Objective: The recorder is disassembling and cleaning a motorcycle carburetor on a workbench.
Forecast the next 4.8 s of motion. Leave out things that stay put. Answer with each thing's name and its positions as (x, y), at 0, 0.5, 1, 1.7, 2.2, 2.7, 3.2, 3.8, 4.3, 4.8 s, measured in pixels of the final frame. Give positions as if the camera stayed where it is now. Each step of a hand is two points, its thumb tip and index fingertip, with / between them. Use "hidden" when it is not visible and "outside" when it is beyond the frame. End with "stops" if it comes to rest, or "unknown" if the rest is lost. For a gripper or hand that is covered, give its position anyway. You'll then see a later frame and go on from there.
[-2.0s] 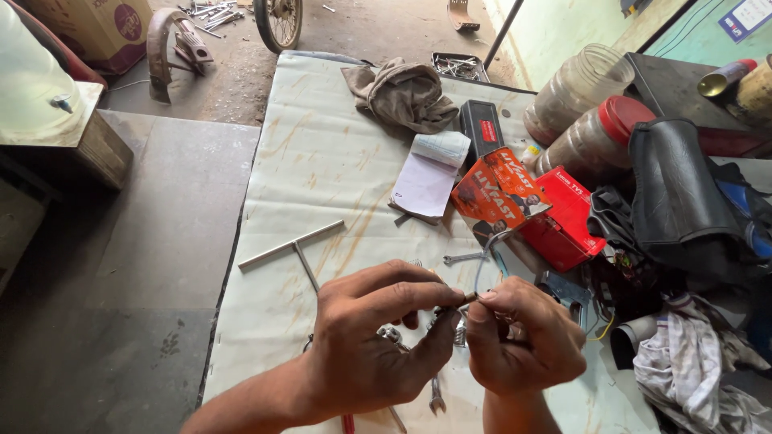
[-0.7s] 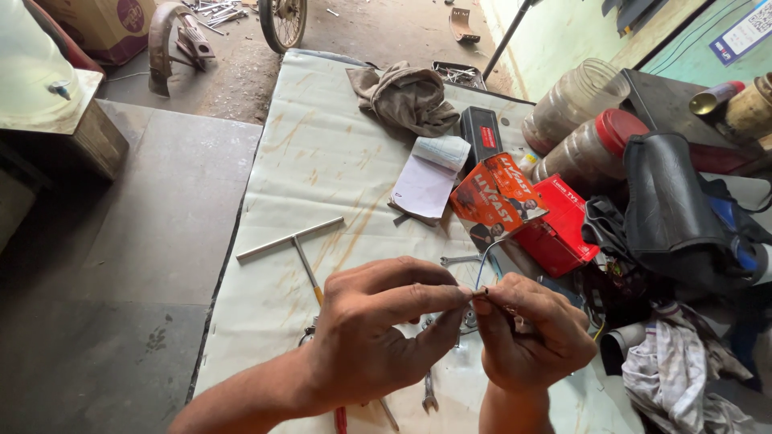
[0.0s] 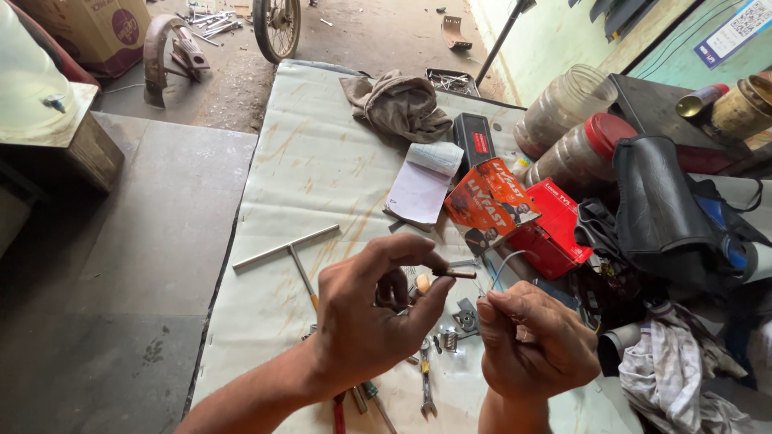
small brass jet tube: (456, 274) (403, 218) (450, 266) (464, 283) (461, 281) (465, 286) (469, 291) (425, 228) (470, 289) (468, 294)
thin blue wire: (503, 263) (494, 254) (484, 259) (479, 268) (482, 265) (469, 261) (451, 255) (478, 252) (533, 260) (553, 260)
left hand: (446, 278)/(421, 243) (397, 227)/(383, 202) (434, 276)/(440, 245) (445, 283)/(444, 245) (442, 281)/(440, 243) (449, 290)/(450, 248) (454, 292)/(449, 244) (420, 244)/(427, 209) (458, 282)/(468, 272) (458, 289)/(470, 273)
right hand: (483, 296)/(504, 292) (496, 278)/(528, 255) (508, 280)/(527, 271) (509, 295)/(532, 281) (507, 295)/(529, 281) (480, 298)/(498, 284) (479, 300)/(494, 285) (512, 295)/(535, 282) (522, 321)/(550, 324) (494, 333)/(527, 336)

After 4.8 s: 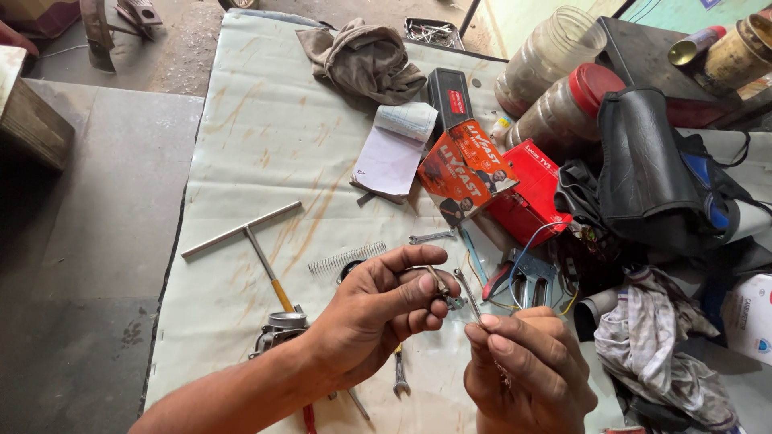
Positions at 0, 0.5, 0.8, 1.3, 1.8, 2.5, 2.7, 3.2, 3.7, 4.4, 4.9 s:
small brass jet tube: (438, 281) (438, 281) (439, 280) (440, 285) (459, 311) (453, 305) (454, 307) (440, 293) (440, 292) (449, 295) (447, 299)
thin blue wire: (528, 244) (529, 243) (528, 242) (520, 245) (524, 243) (479, 235) (482, 234) (515, 243) (538, 246) (552, 244) (544, 239)
left hand: (425, 277)/(441, 257) (426, 281)/(442, 253) (427, 282)/(442, 249) (432, 284)/(438, 243) (440, 305)/(439, 297) (442, 316)/(435, 305) (442, 320)/(440, 305) (428, 297)/(428, 277) (427, 290)/(428, 279) (436, 309)/(433, 289) (433, 313)/(436, 296)
right hand: (464, 326)/(497, 333) (458, 324)/(489, 331) (453, 316)/(481, 325) (447, 318)/(479, 324) (462, 321)/(485, 317) (462, 321)/(496, 315) (464, 319)/(499, 316) (492, 315)/(527, 314) (484, 305)/(516, 310) (467, 297)/(490, 305) (465, 297)/(489, 302)

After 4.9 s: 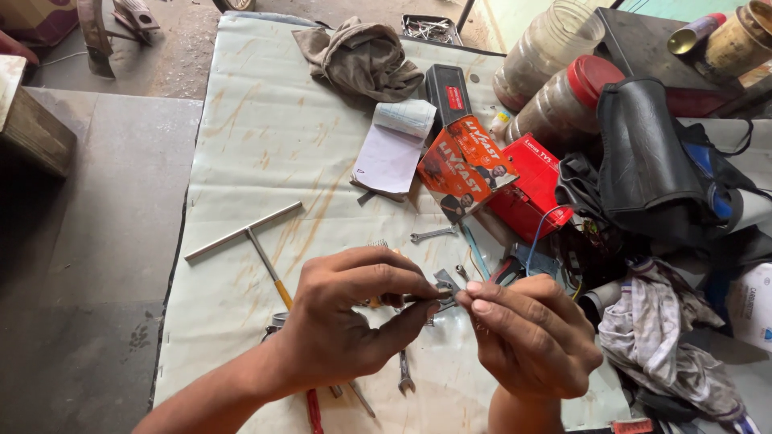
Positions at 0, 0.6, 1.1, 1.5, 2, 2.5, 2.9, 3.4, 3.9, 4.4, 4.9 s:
small brass jet tube: (442, 293) (399, 232) (334, 95) (329, 82) (358, 151) (386, 218) (390, 213) (395, 225) (350, 212) (298, 311) (349, 333)
thin blue wire: (538, 230) (544, 237) (545, 222) (543, 218) (531, 231) (489, 220) (485, 213) (475, 205) (448, 268) (427, 320) (409, 363)
left hand: (428, 307)/(430, 290) (383, 232)/(399, 217) (327, 93)/(324, 82) (323, 77)/(316, 69) (379, 240)/(373, 220) (372, 218)/(395, 194) (373, 214)/(384, 204) (380, 218)/(392, 204) (328, 205)/(343, 191) (292, 320)/(281, 311) (346, 344)/(339, 318)
right hand: (461, 291)/(484, 295) (483, 272)/(511, 281) (482, 263)/(508, 269) (480, 262)/(502, 258) (484, 281)/(501, 274) (460, 263)/(487, 258) (458, 259)/(486, 253) (457, 259)/(484, 259) (410, 289)/(406, 273) (372, 344)/(366, 318) (372, 335)/(372, 326)

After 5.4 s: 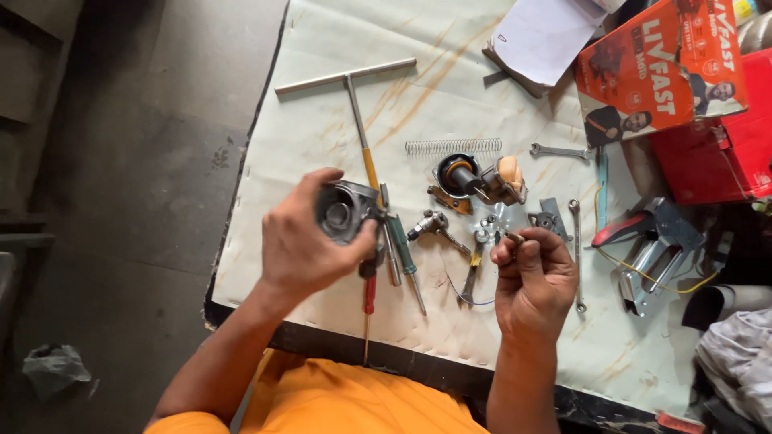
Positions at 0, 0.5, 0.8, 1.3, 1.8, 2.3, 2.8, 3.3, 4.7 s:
small brass jet tube: (514, 239) (502, 243) (456, 224) (401, 200) (400, 197) (426, 209) hidden hidden hidden
metal carburetor body: (346, 215) (378, 211) (379, 202) (376, 201) (375, 197) (371, 197) (355, 183) (402, 207) (462, 240)
red-handled screwdriver: (369, 295) (369, 295) (369, 295) (369, 295) (369, 295) (369, 295) (369, 295) (369, 295) (522, 25)
left hand: (367, 218)/(335, 168) (352, 170)/(401, 187) (354, 166)/(404, 178) (347, 164)/(395, 172) (342, 170)/(385, 158) (331, 176)/(369, 153) (318, 151)/(362, 158) (367, 214)/(411, 216) (506, 32)/(496, 7)
right hand: (532, 247)/(528, 235) (514, 255)/(530, 239) (477, 218)/(500, 208) (414, 201)/(425, 191) (405, 197)/(412, 187) (419, 202)/(437, 193) (474, 255)/(484, 245) (367, 294)/(448, 185) (470, 247)/(438, 213)

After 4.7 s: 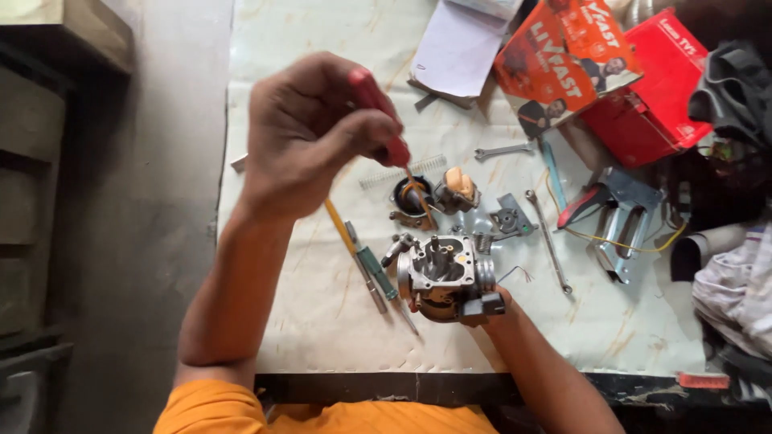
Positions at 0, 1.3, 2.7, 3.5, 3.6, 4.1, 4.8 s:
metal carburetor body: (446, 275) (443, 295) (439, 287) stops
red-handled screwdriver: (382, 121) (411, 157) (406, 160) (408, 157) (409, 161) (401, 160) (407, 157)
left hand: (385, 117)/(375, 97) (412, 161)/(410, 149) (411, 176)/(421, 117) (404, 160)/(398, 102) (402, 166)/(403, 117) (402, 181)/(400, 121) (401, 162)/(400, 105)
right hand: (452, 281)/(420, 252) (438, 276)/(416, 270) (466, 301)/(416, 267) (468, 291)/(413, 263) (460, 294)/(411, 265) (455, 287)/(415, 266) (467, 291)/(407, 261)

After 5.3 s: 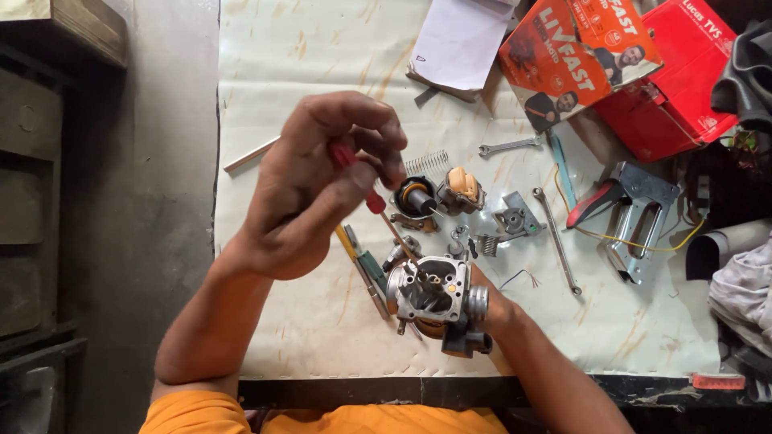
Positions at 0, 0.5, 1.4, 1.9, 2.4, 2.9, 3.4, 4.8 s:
red-handled screwdriver: (359, 178) (374, 190) (387, 187) (389, 188) (387, 188) (375, 201) (369, 208) (367, 210)
left hand: (364, 171)/(374, 125) (372, 198)/(356, 156) (382, 189)/(380, 147) (377, 191)/(371, 137) (374, 179)/(364, 127) (362, 199)/(360, 160) (366, 221)/(358, 171) (357, 204)/(356, 172)
right hand: (463, 310)/(403, 279) (455, 302)/(407, 276) (442, 308)/(402, 275) (451, 308)/(405, 277) (452, 313)/(407, 274) (453, 318)/(401, 280) (446, 312)/(398, 287) (454, 332)/(408, 286)

